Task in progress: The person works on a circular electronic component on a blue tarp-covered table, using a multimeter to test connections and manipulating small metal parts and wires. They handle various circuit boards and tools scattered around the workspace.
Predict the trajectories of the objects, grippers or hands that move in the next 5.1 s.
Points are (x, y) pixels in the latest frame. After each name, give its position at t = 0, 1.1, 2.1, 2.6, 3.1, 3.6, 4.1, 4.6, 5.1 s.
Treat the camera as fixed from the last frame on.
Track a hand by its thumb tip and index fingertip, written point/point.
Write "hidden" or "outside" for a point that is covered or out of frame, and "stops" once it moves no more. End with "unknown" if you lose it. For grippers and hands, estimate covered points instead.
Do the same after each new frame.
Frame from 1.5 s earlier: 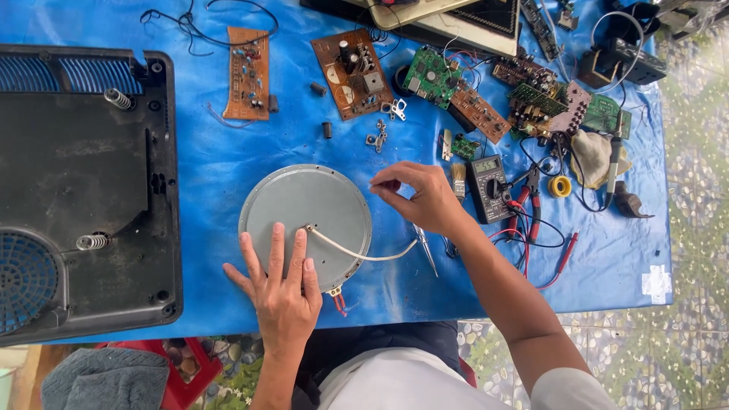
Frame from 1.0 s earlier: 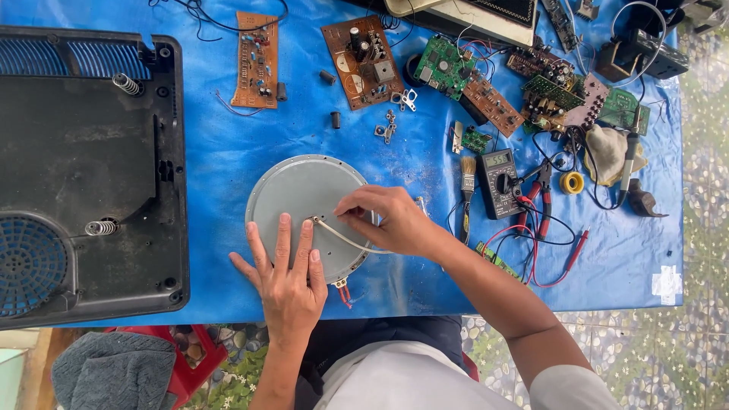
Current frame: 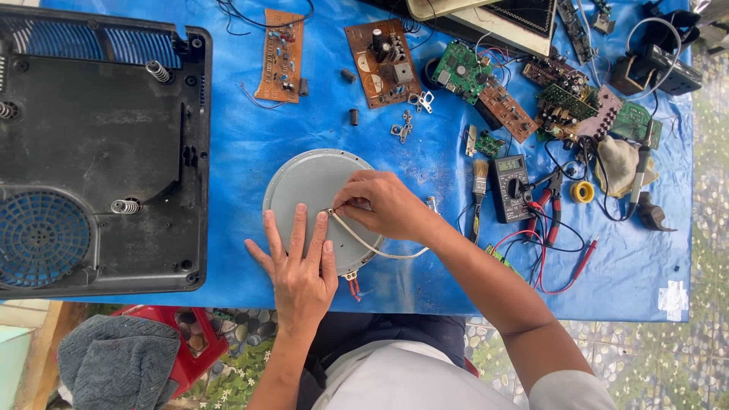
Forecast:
clear tester screwdriver: (433, 205) (433, 205) (433, 205) (466, 212) (632, 173) (534, 215) (561, 227) (591, 232) (576, 228)
small paintbrush: (478, 196) (478, 196) (478, 196) (478, 196) (478, 196) (478, 196) (509, 196) (528, 196) (521, 194)
right hand: (341, 209)/(332, 207) (343, 211)/(337, 208) (481, 201)/(480, 189) (426, 232)/(439, 199) (556, 185)/(586, 159) (469, 228)/(494, 209) (513, 220)/(522, 220) (531, 223)/(535, 223) (518, 228)/(532, 217)

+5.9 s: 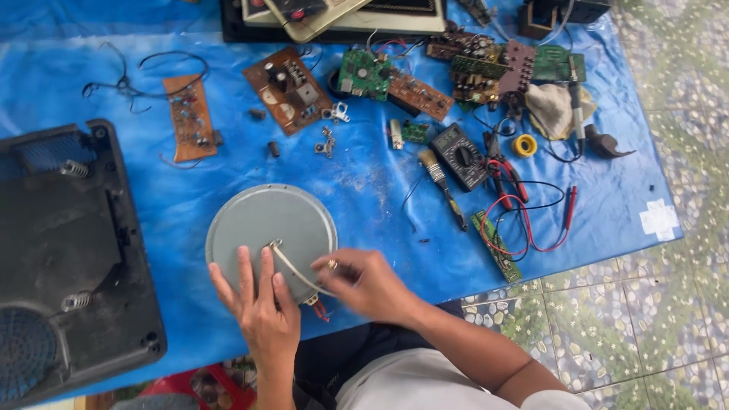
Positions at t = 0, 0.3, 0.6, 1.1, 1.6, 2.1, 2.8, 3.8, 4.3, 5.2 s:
round grey heating plate with white wire: (272, 245) (271, 249) (269, 260) (256, 301) (245, 292) (257, 236) (274, 254) stops
clear tester screwdriver: (339, 270) (329, 217) (328, 234) (321, 278) (314, 254) (337, 218) (328, 226) (267, 258) (269, 253) (262, 257)
left hand: (278, 277)/(268, 253) (274, 280)/(266, 255) (271, 291)/(263, 263) (251, 338)/(246, 309) (218, 340)/(232, 298) (241, 272)/(246, 239) (270, 285)/(268, 257) stops
right hand: (320, 275)/(311, 268) (311, 227)/(321, 202) (311, 243)/(321, 223) (308, 298)/(314, 265) (290, 272)/(288, 247) (313, 218)/(309, 201) (327, 229)/(330, 226) (271, 254)/(259, 243) (269, 248)/(265, 239) (271, 250)/(256, 245)

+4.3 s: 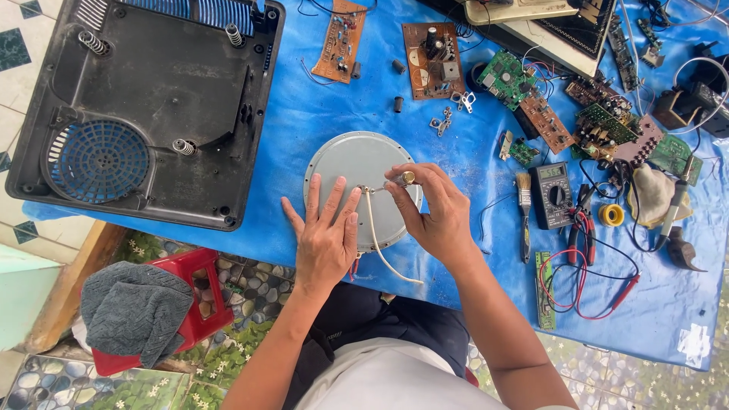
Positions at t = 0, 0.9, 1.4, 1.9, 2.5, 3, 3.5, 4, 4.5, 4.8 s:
clear tester screwdriver: (399, 182) (392, 183) (377, 188) (374, 185) (374, 184) (376, 183) (380, 181) (378, 184) (386, 176) (370, 184)
right hand: (389, 181)/(395, 170) (388, 183)/(388, 170) (374, 188)/(366, 174) (372, 184)/(357, 167) (372, 185)/(355, 153) (374, 181)/(365, 161) (374, 184)/(372, 165) (379, 179)/(370, 160) (377, 176)/(374, 152) (369, 186)/(360, 168)

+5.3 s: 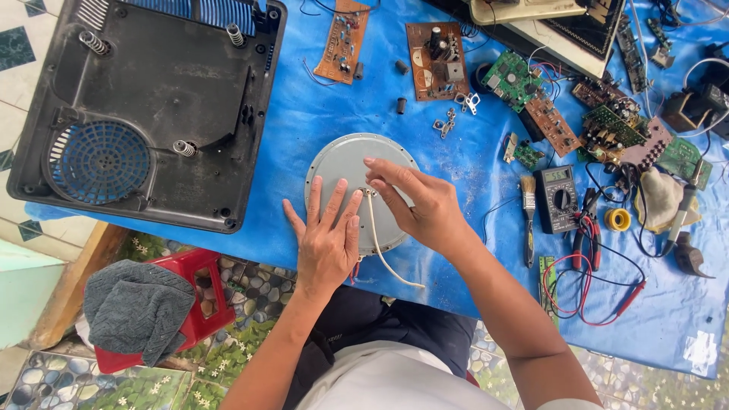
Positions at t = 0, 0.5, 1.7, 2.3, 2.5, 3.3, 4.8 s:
round grey heating plate with white wire: (363, 194) (363, 194) (363, 194) (363, 194) (363, 191) (339, 197) (370, 194)
clear tester screwdriver: (375, 187) (382, 185) (410, 192) (427, 206) (431, 209) (422, 202) (459, 223)
left hand: (355, 218)/(363, 193) (358, 218)/(365, 193) (360, 219)/(360, 196) (344, 218)/(336, 184) (336, 206)/(312, 176) (300, 225)/(287, 194) (240, 240)/(241, 211)
right hand: (373, 185)/(364, 163) (378, 179)/(369, 161) (400, 200)/(418, 165) (429, 197)/(444, 170) (413, 212)/(427, 195) (400, 204)/(401, 184) (441, 218)/(424, 204)

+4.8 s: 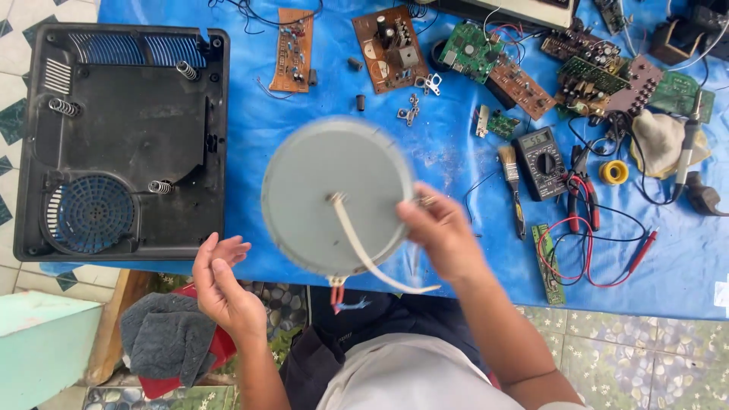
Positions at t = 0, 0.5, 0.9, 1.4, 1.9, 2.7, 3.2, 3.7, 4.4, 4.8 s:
round grey heating plate with white wire: (337, 197) (314, 225) stops
clear tester screwdriver: (423, 211) (387, 215) (402, 173) (422, 119) (443, 61) (431, 64) (409, 100) (427, 102) (440, 131) (447, 148)
wide brown circuit board with heatsink and capacitors: (390, 49) (390, 49) (390, 49) (386, 45) outside (346, 18) stops
left hand: (216, 264)/(214, 236) (255, 261)/(236, 238) (265, 258)/(256, 229) (266, 265)/(258, 230) (267, 266)/(264, 230) stops
right hand: (401, 209)/(387, 198) (360, 220)/(358, 203) (415, 121)/(420, 108) (398, 57)/(423, 60) outside/(396, 12) (365, 21)/(379, 9) (399, 111)/(401, 104) (410, 106)/(409, 106) (424, 142)/(421, 148) (431, 151)/(426, 146)

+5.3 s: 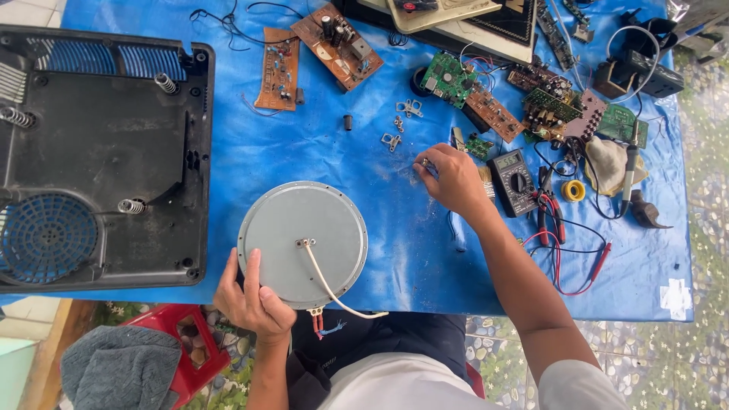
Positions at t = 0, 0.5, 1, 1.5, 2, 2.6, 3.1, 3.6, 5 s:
clear tester screwdriver: (431, 169) (348, 220) (323, 234) (352, 223) (359, 230) (363, 230) (370, 234) (369, 236) (309, 224)
left hand: (260, 292)/(256, 252) (260, 294)/(256, 253) (260, 291)/(251, 253) (261, 290)/(252, 250) (260, 291)/(251, 253) (267, 285)/(252, 256) (300, 276)/(296, 249) (299, 276)/(296, 248) (291, 276)/(297, 248)
right hand: (417, 166)/(417, 163) (330, 230)/(321, 225) (300, 247)/(293, 245) (304, 251)/(291, 244) (301, 248)/(308, 256) (301, 245)/(312, 250) (308, 254)/(298, 245) (312, 250)/(297, 239) (295, 224)/(288, 215)

